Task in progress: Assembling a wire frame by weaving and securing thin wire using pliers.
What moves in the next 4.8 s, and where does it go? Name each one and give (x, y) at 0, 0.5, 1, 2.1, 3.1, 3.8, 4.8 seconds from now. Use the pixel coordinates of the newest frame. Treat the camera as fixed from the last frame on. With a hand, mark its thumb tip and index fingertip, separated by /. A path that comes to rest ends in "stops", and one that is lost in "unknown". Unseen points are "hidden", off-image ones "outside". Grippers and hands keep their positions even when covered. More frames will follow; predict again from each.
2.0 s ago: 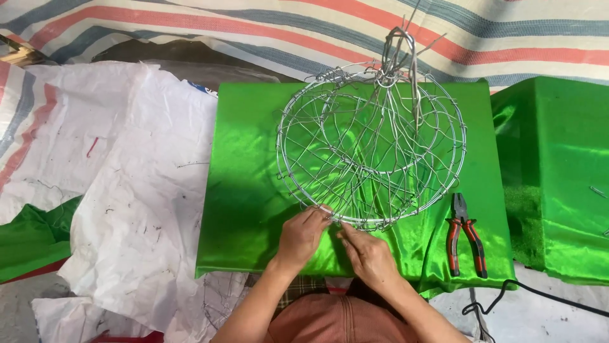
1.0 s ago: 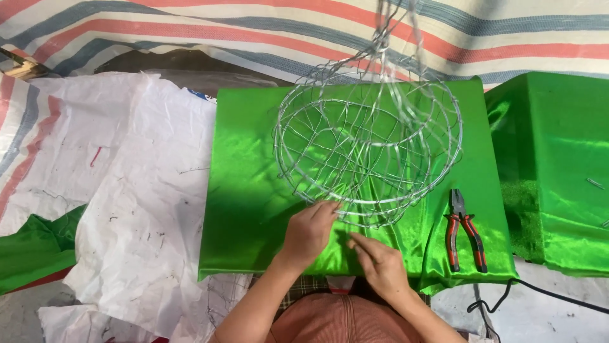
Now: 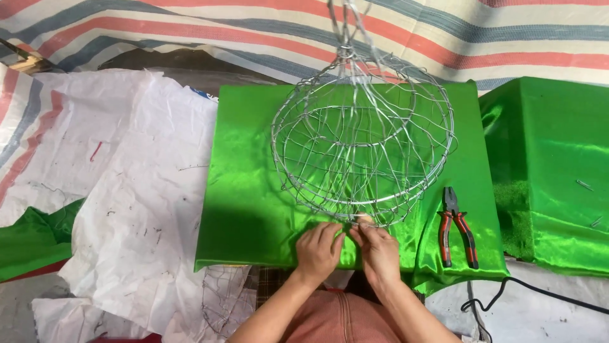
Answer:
silver wire basket frame: (363, 135) (368, 136) (366, 140) (369, 146) (365, 149) (368, 148) (380, 147)
red and black pliers: (454, 223) (454, 223) (454, 223) (454, 223) (463, 226) (365, 266) (361, 238)
left hand: (343, 232)/(340, 226) (349, 228)/(350, 222) (356, 238)/(348, 223) (353, 235)/(344, 225) (351, 230)/(341, 230) (350, 228)/(343, 232) (347, 233)/(346, 236)
right hand: (362, 226)/(362, 228) (362, 225)/(371, 233) (362, 234)/(362, 233) (361, 243)/(354, 236) (458, 231)/(473, 219) (369, 291)/(369, 255) (374, 246)/(378, 252)

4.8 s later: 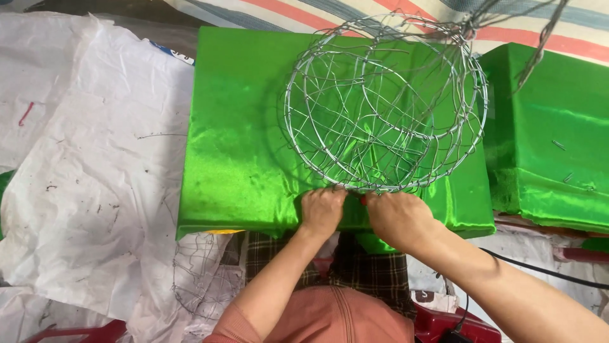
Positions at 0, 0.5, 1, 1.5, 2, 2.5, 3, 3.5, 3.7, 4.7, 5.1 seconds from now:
silver wire basket frame: (385, 103) (380, 101) (373, 104) (376, 101) (377, 100) (373, 101) (376, 99) (376, 102) (379, 98) stops
red and black pliers: (364, 198) (360, 195) (357, 195) (371, 208) (387, 214) (446, 200) (439, 183) (444, 192) stops
left hand: (345, 197)/(343, 200) (338, 199)/(342, 196) (334, 204)/(337, 200) (338, 201)/(339, 187) (332, 206)/(334, 190) (345, 198)/(340, 182) (328, 198)/(331, 191) (342, 188)/(321, 174) (343, 189)/(333, 177) (344, 189)/(338, 181) (343, 204)/(338, 185)
right hand: (377, 205)/(379, 212) (373, 202)/(377, 215) (373, 197)/(376, 210) (402, 218)/(381, 198) (393, 235)/(392, 201) (439, 217)/(455, 193) (416, 207)/(430, 190) (373, 216)/(370, 208) (372, 215)/(370, 206) (375, 196)/(380, 192) (374, 199)/(384, 192)

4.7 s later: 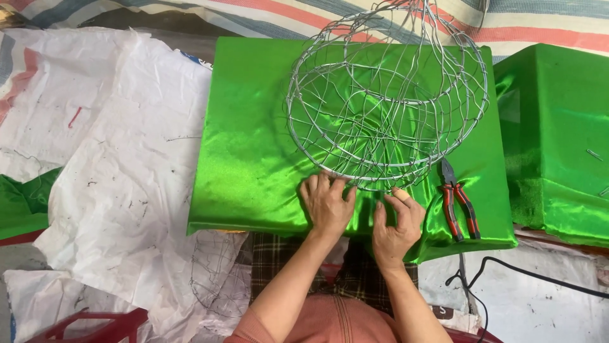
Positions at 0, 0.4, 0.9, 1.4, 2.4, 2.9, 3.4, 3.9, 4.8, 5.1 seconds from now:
left hand: (352, 193)/(346, 184) (348, 207)/(343, 188) (355, 200)/(332, 173) (356, 193)/(344, 173) (345, 184)/(318, 158) (390, 174)/(387, 143) (381, 172)/(378, 145) (402, 168)/(379, 160) (390, 158)/(379, 154) (389, 159)/(377, 160)
right hand: (380, 200)/(385, 196) (381, 203)/(390, 196) (370, 183)/(423, 181) (370, 189)/(412, 175) (416, 167)/(452, 144) (410, 152)/(435, 129) (442, 163)/(450, 149) (411, 170)/(427, 152) (426, 147)/(428, 134) (418, 103)/(430, 84)

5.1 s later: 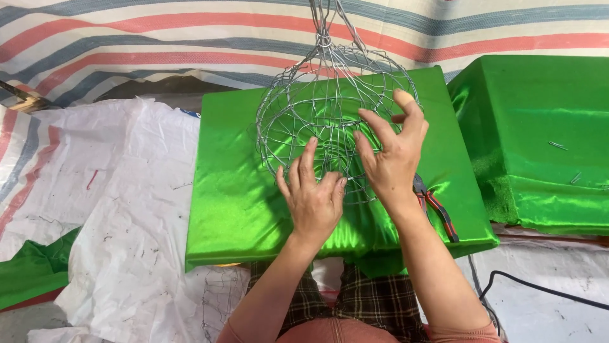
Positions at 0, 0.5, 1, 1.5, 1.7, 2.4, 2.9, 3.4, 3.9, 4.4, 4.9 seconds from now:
silver wire basket frame: (339, 119) (339, 118) (339, 119) (337, 115) (335, 116) (334, 117) (334, 112) (332, 132) stops
left hand: (344, 178)/(338, 181) (345, 178)/(338, 181) (350, 180)/(339, 178) (339, 167)/(334, 172) (339, 171)/(335, 177) (347, 177)/(335, 172) (342, 161)/(337, 161) (245, 192)/(236, 177) (197, 243)/(170, 238) (183, 271)/(184, 272) (229, 306)/(231, 302)
right hand: (358, 128)/(362, 112) (351, 117)/(377, 80) (371, 114)/(385, 86) (361, 192)/(384, 172) (358, 183)/(376, 171) (391, 198)/(405, 183) (369, 212)/(370, 203) (380, 215)/(381, 206) (376, 228)/(382, 211) stops

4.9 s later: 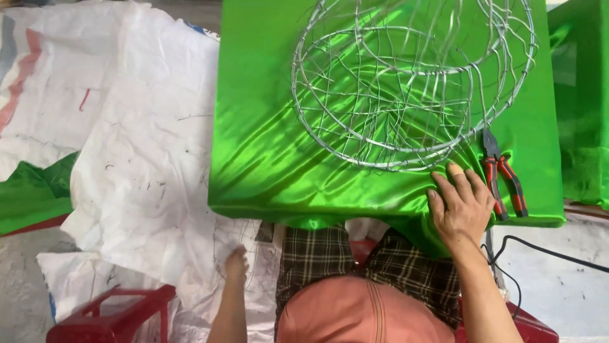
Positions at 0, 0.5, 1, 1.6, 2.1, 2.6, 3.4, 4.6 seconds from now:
thin dark wire mesh piece: (240, 250) (240, 250) hidden hidden (230, 252) (241, 245) (237, 254) (226, 228)
left hand: (243, 248)/(245, 243) (268, 245)/(263, 243) (278, 229)/(276, 234) (277, 229)/(277, 241) (259, 234)/(254, 242) (242, 242)/(240, 259) (245, 266)/(249, 273) (225, 235)/(231, 231)
right hand: (430, 189)/(436, 174) (444, 186)/(446, 177) (453, 192)/(446, 184) (450, 191)/(448, 180) (443, 193)/(446, 184) (443, 192)/(444, 180) (433, 184)/(433, 173) (453, 212)/(451, 201)

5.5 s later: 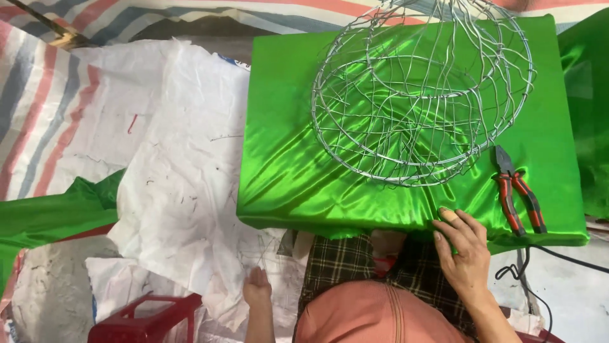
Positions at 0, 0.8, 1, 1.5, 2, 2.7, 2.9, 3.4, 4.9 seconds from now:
green satin cloth: (407, 131) (400, 141) (399, 138) (402, 138) (401, 139) (398, 140) (400, 140) (397, 144) (407, 145)
thin dark wire mesh piece: (261, 252) (256, 261) (255, 260) (249, 259) (250, 257) (247, 261) (247, 255) (244, 259) (229, 270)
left hand: (245, 278)/(251, 273) (256, 280)/(258, 276) (259, 280)/(261, 276) (241, 282)/(241, 275) (246, 283)/(246, 274) (245, 283)/(244, 277) (245, 279)/(244, 270) (236, 283)/(237, 274) (170, 284)/(175, 274)
right hand: (437, 232)/(435, 223) (429, 230)/(425, 222) (415, 230)/(428, 205) (462, 227)/(458, 216) (484, 225)/(481, 214) (518, 218)/(510, 211) (521, 221)/(512, 213) (514, 217)/(505, 208) (456, 252)/(458, 244)

